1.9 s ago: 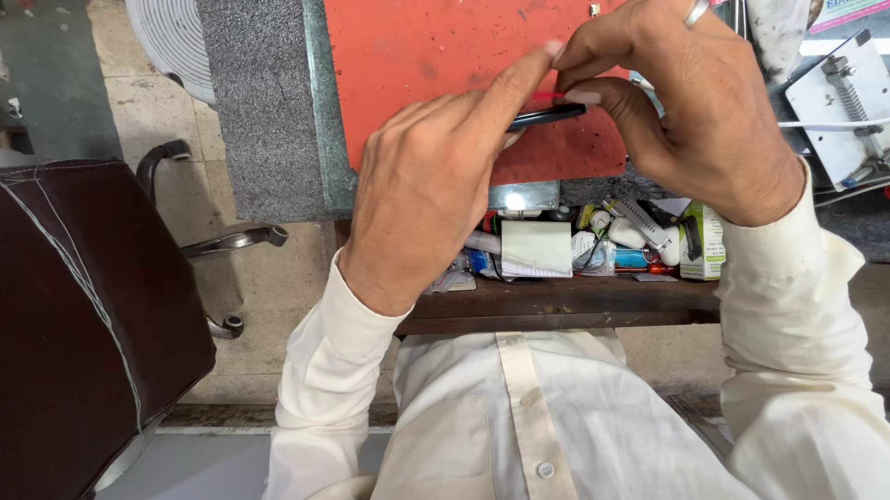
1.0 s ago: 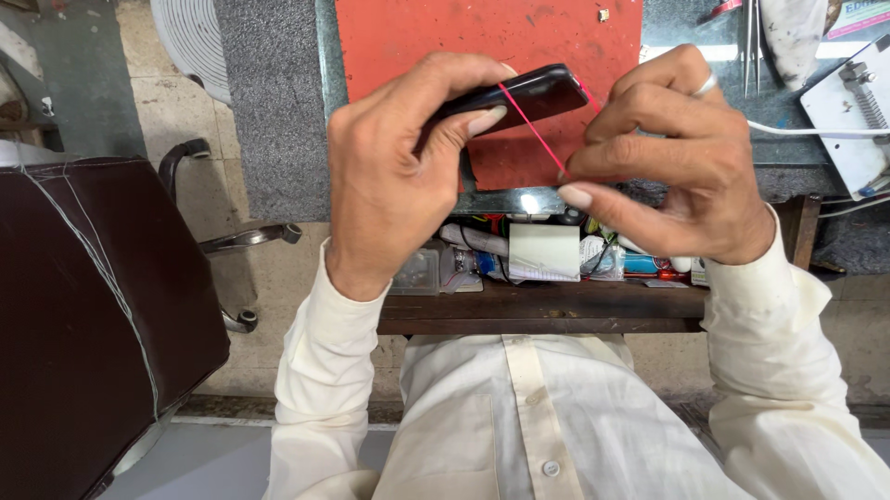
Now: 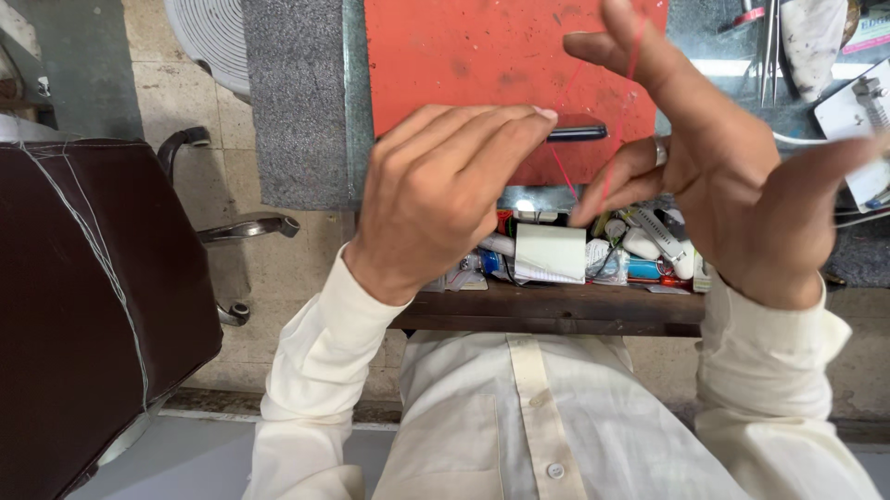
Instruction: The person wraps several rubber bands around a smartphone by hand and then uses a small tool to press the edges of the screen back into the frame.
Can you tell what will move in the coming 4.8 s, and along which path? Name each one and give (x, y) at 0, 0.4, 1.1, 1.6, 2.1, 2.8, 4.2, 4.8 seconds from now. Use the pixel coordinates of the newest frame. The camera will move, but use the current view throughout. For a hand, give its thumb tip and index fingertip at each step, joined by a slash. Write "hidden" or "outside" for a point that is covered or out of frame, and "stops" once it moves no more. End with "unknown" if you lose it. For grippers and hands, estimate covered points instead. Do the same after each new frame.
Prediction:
dark blue smartphone: (535, 135) (471, 82) (504, 148) (473, 114) (526, 133) (521, 153) (544, 160) (577, 67)
pink rubber band: (570, 174) (528, 120) (572, 168) (546, 126) (598, 143) (571, 143) (560, 113) (587, 43)
left hand: (501, 155)/(539, 117) (455, 83)/(447, 59) (470, 160)/(502, 133) (452, 102)/(444, 81) (479, 135)/(467, 110) (484, 159)/(518, 131) (509, 145)/(496, 106) (532, 89)/(490, 68)
right hand: (880, 168)/(610, 20) (696, 236)/(609, 206) outside/(600, 70) outside/(666, 197) (856, 119)/(722, 117) (592, 182)/(604, 156) (615, 156)/(645, 134) (634, 71)/(675, 48)

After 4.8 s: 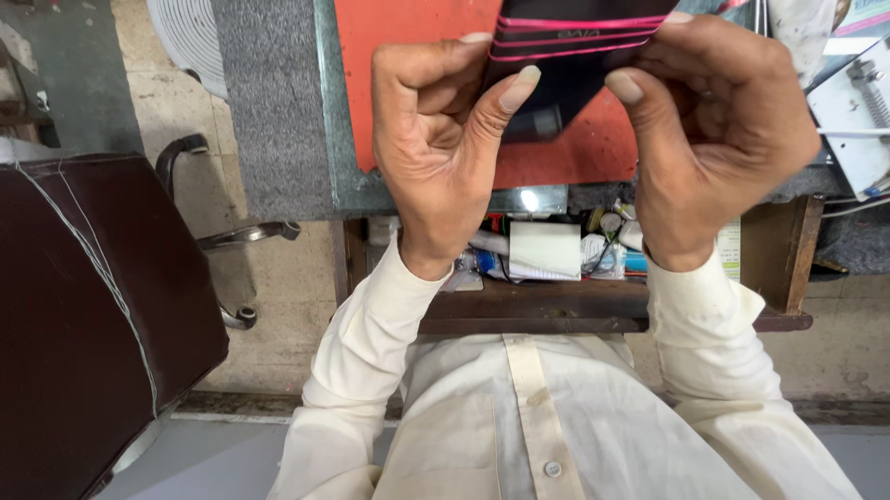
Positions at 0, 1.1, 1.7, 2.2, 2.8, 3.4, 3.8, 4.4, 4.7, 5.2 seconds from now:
dark blue smartphone: (563, 62) (526, 65) (524, 66) (523, 69) (522, 87) (521, 79) (530, 79) (525, 88) stops
pink rubber band: (573, 36) (528, 55) (527, 58) (527, 55) (522, 81) (522, 72) (530, 72) (525, 82) stops
left hand: (517, 88)/(471, 67) (450, 98)/(472, 44) (451, 104)/(475, 54) (454, 108)/(482, 59) (442, 114)/(476, 63) (445, 113)/(477, 65) (449, 110)/(482, 67) (442, 107)/(492, 61) (444, 110)/(491, 66) (442, 108)/(488, 67)
right hand: (624, 64)/(668, 39) (595, 70)/(587, 27) (587, 76)/(586, 31) (588, 85)/(588, 41) (601, 79)/(595, 29) (598, 79)/(587, 34) (605, 79)/(580, 45) (619, 78)/(599, 34) (615, 76)/(597, 36) (608, 78)/(581, 49)

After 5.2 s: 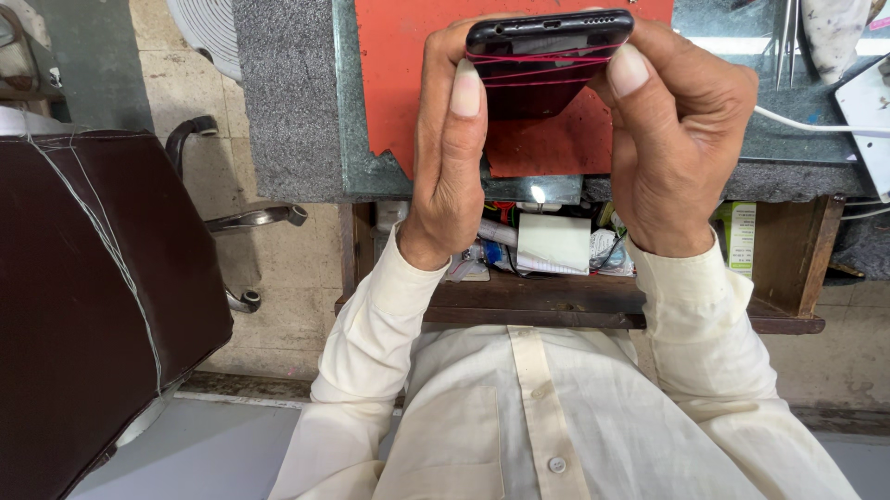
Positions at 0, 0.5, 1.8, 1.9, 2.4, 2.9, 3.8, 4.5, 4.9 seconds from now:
dark blue smartphone: (542, 69) (541, 67) (544, 65) (544, 64) (545, 62) (544, 58) (554, 61) (564, 68) (546, 78)
pink rubber band: (542, 64) (541, 62) (543, 65) (542, 62) (543, 60) (544, 55) (552, 62) (603, 45) (584, 77)
left hand: (459, 89)/(506, 51) (465, 97)/(501, 66) (479, 105)/(496, 58) (481, 106)/(498, 59) (472, 103)/(502, 63) (468, 95)/(503, 64) (473, 109)/(499, 76) (524, 96)/(520, 59) (510, 83)/(509, 48)
right hand: (629, 64)/(601, 34) (631, 57)/(606, 20) (589, 82)/(577, 42) (585, 80)/(570, 47) (594, 88)/(579, 40) (588, 87)/(578, 32) (600, 103)/(569, 74) (572, 94)/(615, 7) (579, 90)/(619, 52)

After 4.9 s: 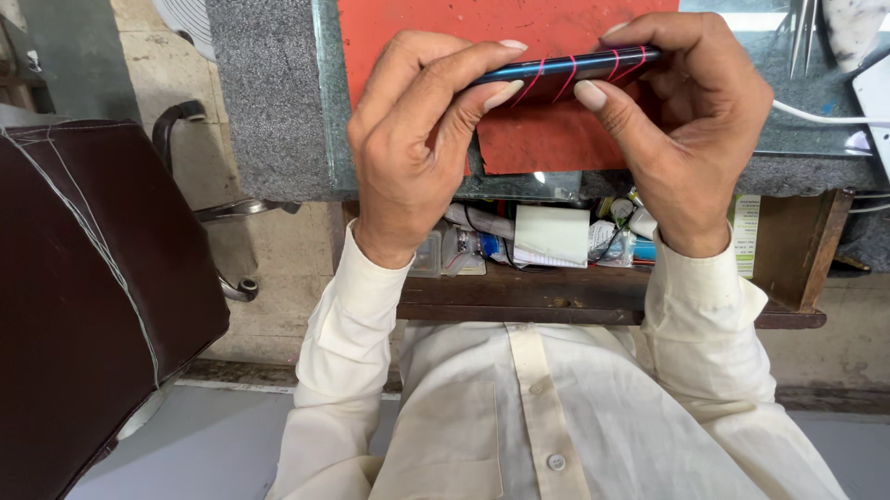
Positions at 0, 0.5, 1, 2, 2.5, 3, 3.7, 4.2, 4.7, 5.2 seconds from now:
dark blue smartphone: (549, 75) (534, 72) (522, 74) (466, 56) (457, 84) (530, 138) (450, 122) (449, 132) (452, 131) (458, 131)
pink rubber band: (591, 74) (583, 66) (582, 68) (513, 116) (475, 151) (493, 197) (446, 182) (447, 182) (449, 180) (455, 185)
left hand: (511, 82)/(509, 45) (507, 85)/(486, 30) (484, 80)/(459, 50) (445, 64)/(450, 35) (463, 95)/(454, 36) (525, 156)/(503, 23) (448, 130)/(434, 90) (451, 130)/(430, 75) (451, 133)/(429, 82) (456, 133)/(434, 89)
right hand: (585, 86)/(629, 44) (583, 79)/(622, 43) (590, 81)/(624, 49) (762, 53)/(749, 45) unknown

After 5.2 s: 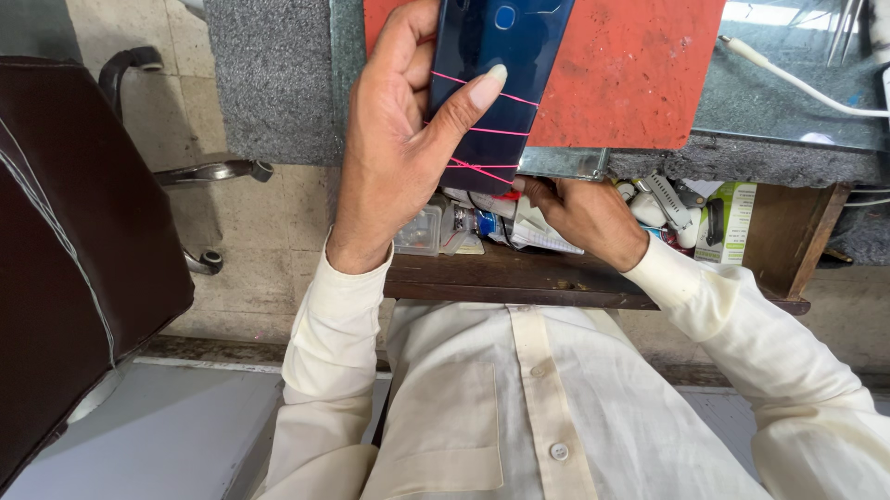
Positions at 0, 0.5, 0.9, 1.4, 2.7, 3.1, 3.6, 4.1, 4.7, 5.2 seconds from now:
dark blue smartphone: (495, 76) (498, 74) (498, 74) (495, 75) (574, 175) (543, 188) (586, 124) (623, 143) (652, 163) (560, 54)
pink rubber band: (485, 139) (486, 137) (486, 136) (484, 137) (523, 247) (488, 251) (527, 128) hidden hidden (422, 91)
orange rubber band: (509, 196) (507, 201) (505, 204) hidden hidden (703, 176) (750, 131) (641, 104) (642, 97) (558, 124)
left hand: (494, 78)/(472, 24) (498, 77)/(477, 16) (495, 82)/(473, 23) (497, 78)/(475, 24) (537, 204)/(566, 124) (506, 224)/(543, 144) (547, 153)/(587, 52) (583, 149)/(613, 102) (596, 179)/(654, 129) (458, 88)/(449, 40)
right hand: (525, 184)/(525, 169) (522, 192)/(520, 173) (518, 193)/(517, 172) (520, 197)/(515, 177) (643, 159)/(677, 146) (819, 134)/(810, 107) (614, 231)/(797, 30) (577, 187)/(643, 74) (614, 145)/(640, 106) (643, 146)/(679, 124)

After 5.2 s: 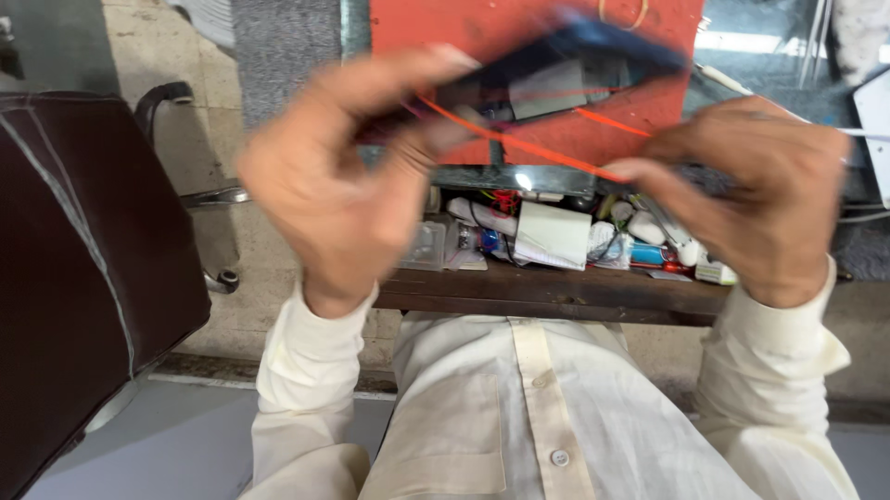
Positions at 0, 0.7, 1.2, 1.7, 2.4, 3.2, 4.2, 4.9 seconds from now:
dark blue smartphone: (528, 83) (398, 45) (542, 141) (489, 55) (510, 69) (457, 82) (494, 106) (466, 117)
pink rubber band: (414, 114) (395, 104) (423, 93) (452, 83) (466, 103) (433, 147) (451, 142) (429, 176)
orange rubber band: (542, 146) (562, 66) (587, 157) (519, 150) (519, 158) (583, 124) (524, 135) (445, 123)
left hand: (445, 112)/(435, 73) (341, 59)/(310, 16) (496, 158)/(518, 129) (466, 68)/(454, 32) (479, 78)/(465, 53) (410, 97)/(391, 57) (451, 111)/(445, 91) (424, 123)/(417, 81)
right hand: (618, 164)/(649, 145) outside (627, 168)/(584, 41) (626, 361)/(539, 273) (668, 495)/(547, 283) outside/(806, 163) (697, 334)/(582, 216) (628, 144)/(620, 125)

